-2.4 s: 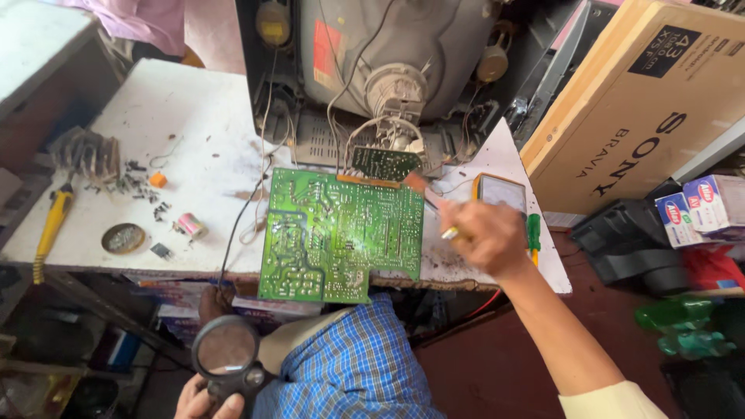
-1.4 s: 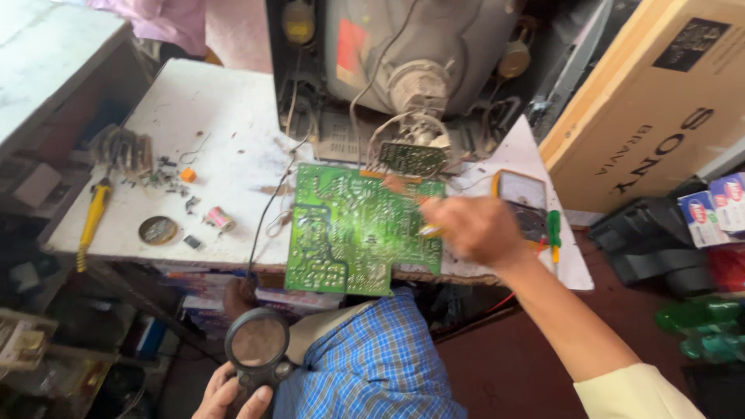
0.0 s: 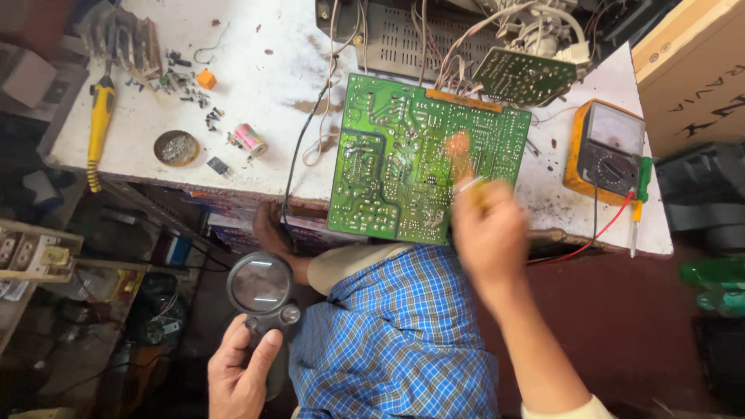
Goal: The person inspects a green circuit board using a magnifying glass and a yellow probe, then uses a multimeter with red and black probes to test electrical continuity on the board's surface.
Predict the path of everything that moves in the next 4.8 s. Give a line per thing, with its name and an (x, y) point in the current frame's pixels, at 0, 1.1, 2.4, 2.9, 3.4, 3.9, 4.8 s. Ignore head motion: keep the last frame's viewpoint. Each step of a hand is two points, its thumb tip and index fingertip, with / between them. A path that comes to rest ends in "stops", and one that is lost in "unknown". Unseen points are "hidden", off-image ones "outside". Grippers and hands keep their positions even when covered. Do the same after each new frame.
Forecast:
black magnifying glass: (265, 317) (266, 313) (258, 325) (258, 329) (279, 330) (282, 332) (523, 227)
orange toothbrush: (462, 163) (399, 158) (355, 210) (491, 152) (432, 238) (441, 283) (548, 147)
yellow-handled screwdriver: (475, 193) (418, 180) (383, 222) (512, 190) (438, 262) (470, 308) (523, 155)
left hand: (277, 337)/(280, 321) (274, 332)/(280, 317) (264, 344)/(271, 329) (267, 348)/(274, 334) (286, 350)/(292, 343) (293, 358)/(294, 338) (533, 261)/(517, 249)
right hand: (444, 204)/(448, 214) (411, 183)/(422, 195) (392, 196)/(400, 196) (471, 194)/(479, 209) (422, 267)/(434, 274) (465, 295)/(474, 302) (574, 162)/(585, 148)

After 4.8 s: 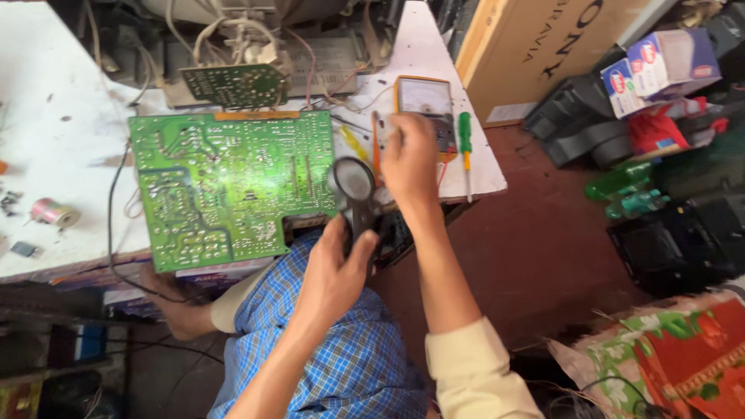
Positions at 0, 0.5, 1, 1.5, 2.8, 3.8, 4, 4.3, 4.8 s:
black magnifying glass: (357, 207) (367, 156) (363, 167) stops
red multimeter probe: hidden hidden (442, 330) (438, 325) (282, 208) (278, 211) (274, 211) (268, 216) (263, 217)
black multimeter probe: hidden hidden hidden (414, 339) (202, 224) (198, 226) (197, 228) stops
left hand: (372, 234)/(363, 228) (393, 173)/(361, 153) (364, 333)/(364, 304) (341, 417)/(315, 346) (209, 222)/(201, 211) (203, 223)/(199, 214) (204, 223)/(199, 215) (197, 227)/(192, 220) (196, 229)/(188, 231)
right hand: (396, 135)/(400, 119) (387, 237)/(404, 221) (423, 323)/(421, 329) (440, 312)/(428, 317) (264, 202)/(264, 196) (258, 204)/(266, 204) (255, 205)/(262, 204) (248, 216)/(253, 213) (244, 213)/(254, 209)

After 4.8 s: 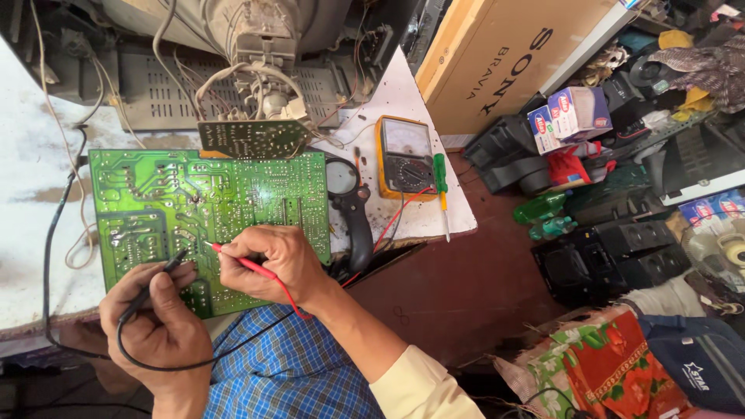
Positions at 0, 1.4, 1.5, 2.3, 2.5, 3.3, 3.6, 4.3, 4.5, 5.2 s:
red multimeter probe: (244, 262) (243, 261) (243, 260) (256, 251) (256, 250) (256, 252) (257, 253) (247, 260) (248, 260) (255, 253)
left hand: (161, 277)/(149, 279) (170, 270)/(149, 275) (169, 269)/(150, 276) (178, 261)/(168, 257) (178, 259)/(168, 255) (172, 261)/(162, 257) (173, 259)/(162, 253) (167, 263)/(154, 270) (165, 263)/(152, 273) (169, 262)/(159, 258)
right hand: (222, 258)/(235, 255) (221, 257)/(236, 255) (221, 257)/(235, 254) (229, 242)/(241, 243) (230, 243)/(242, 243) (233, 248)/(241, 246) (232, 247)/(241, 247) (226, 259)/(235, 250) (224, 258)/(235, 250) (231, 249)/(240, 248)

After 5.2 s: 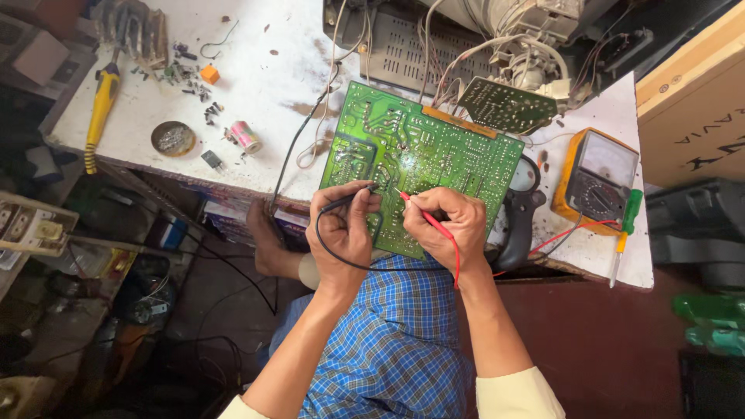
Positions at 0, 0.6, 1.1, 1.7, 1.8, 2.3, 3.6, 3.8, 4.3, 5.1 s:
red multimeter probe: (426, 215) (426, 216) (416, 221) (420, 223) (423, 221) (425, 217) (424, 220) (420, 228) (409, 223) (410, 222)
black multimeter probe: (349, 198) (348, 199) (340, 203) (338, 202) (341, 201) (349, 199) (346, 202) (333, 208) (327, 203) (325, 206)
left hand: (363, 194)/(357, 188) (363, 195)/(355, 189) (354, 196)/(342, 196) (356, 195)/(347, 192) (358, 195)/(353, 189) (362, 197)/(355, 192) (358, 196)/(350, 190) (351, 200)/(346, 200) (339, 200)/(328, 204) (342, 200)/(327, 204)
right hand: (408, 204)/(415, 206) (408, 205)/(415, 207) (400, 210)/(411, 214) (398, 215)/(406, 215) (398, 214)/(406, 214) (408, 206)/(417, 209) (401, 210)/(411, 214) (397, 222)/(407, 224) (393, 213)/(412, 222) (395, 213)/(419, 223)

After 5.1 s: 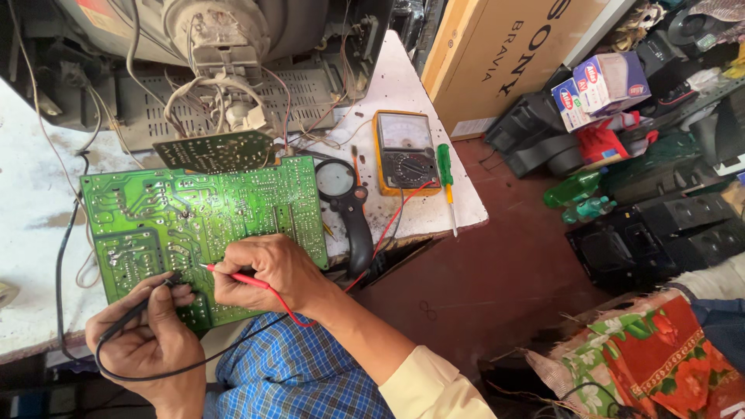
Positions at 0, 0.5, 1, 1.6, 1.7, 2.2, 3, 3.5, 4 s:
red multimeter probe: (239, 276) (241, 277) (242, 276) (253, 267) (257, 261) (261, 255) (249, 267) (257, 260) (253, 270)
black multimeter probe: (143, 305) (146, 302) (145, 302) (154, 296) (157, 289) (163, 283) (158, 295) (163, 287) (149, 301)
left hand: (162, 288)/(145, 302) (159, 286)/(145, 301) (161, 285)/(147, 300) (171, 279)/(170, 276) (172, 271)/(161, 268) (179, 269)/(166, 265) (174, 280)/(156, 286) (179, 274)/(165, 275) (171, 285)/(168, 281)
right hand: (219, 275)/(246, 273) (217, 275)/(243, 274) (218, 274)/(243, 274) (227, 273)/(234, 270) (230, 263)/(234, 260) (235, 254)/(244, 252) (231, 265)/(245, 265) (233, 257)/(241, 258) (229, 275)/(238, 272)

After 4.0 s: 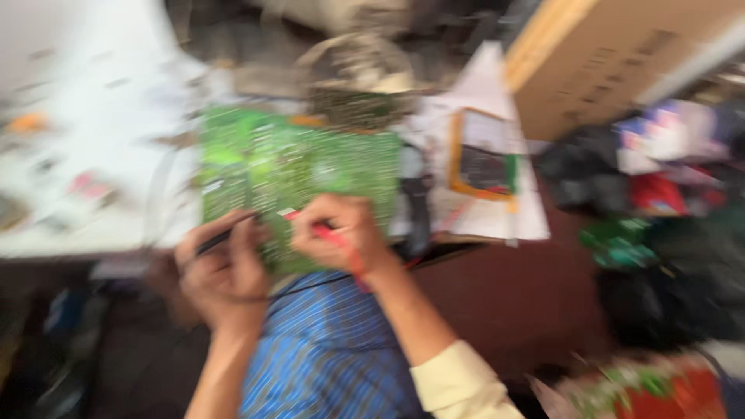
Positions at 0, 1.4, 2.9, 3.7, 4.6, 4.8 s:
red multimeter probe: (320, 232) (375, 324) (310, 332) (266, 294) (249, 236) (244, 235)
black multimeter probe: (223, 236) hidden hidden (459, 186) (323, 200) (323, 198)
left hand: (244, 227)/(243, 223) (365, 340)/(358, 330) (303, 344)/(312, 314) (267, 291)/(269, 266) (260, 219)/(245, 209) (255, 215)/(238, 204)
right hand: (297, 231)/(307, 230) (390, 291)/(380, 283) (502, 198)/(527, 192) (453, 168)/(449, 173) (303, 200)/(302, 189) (307, 202)/(304, 190)

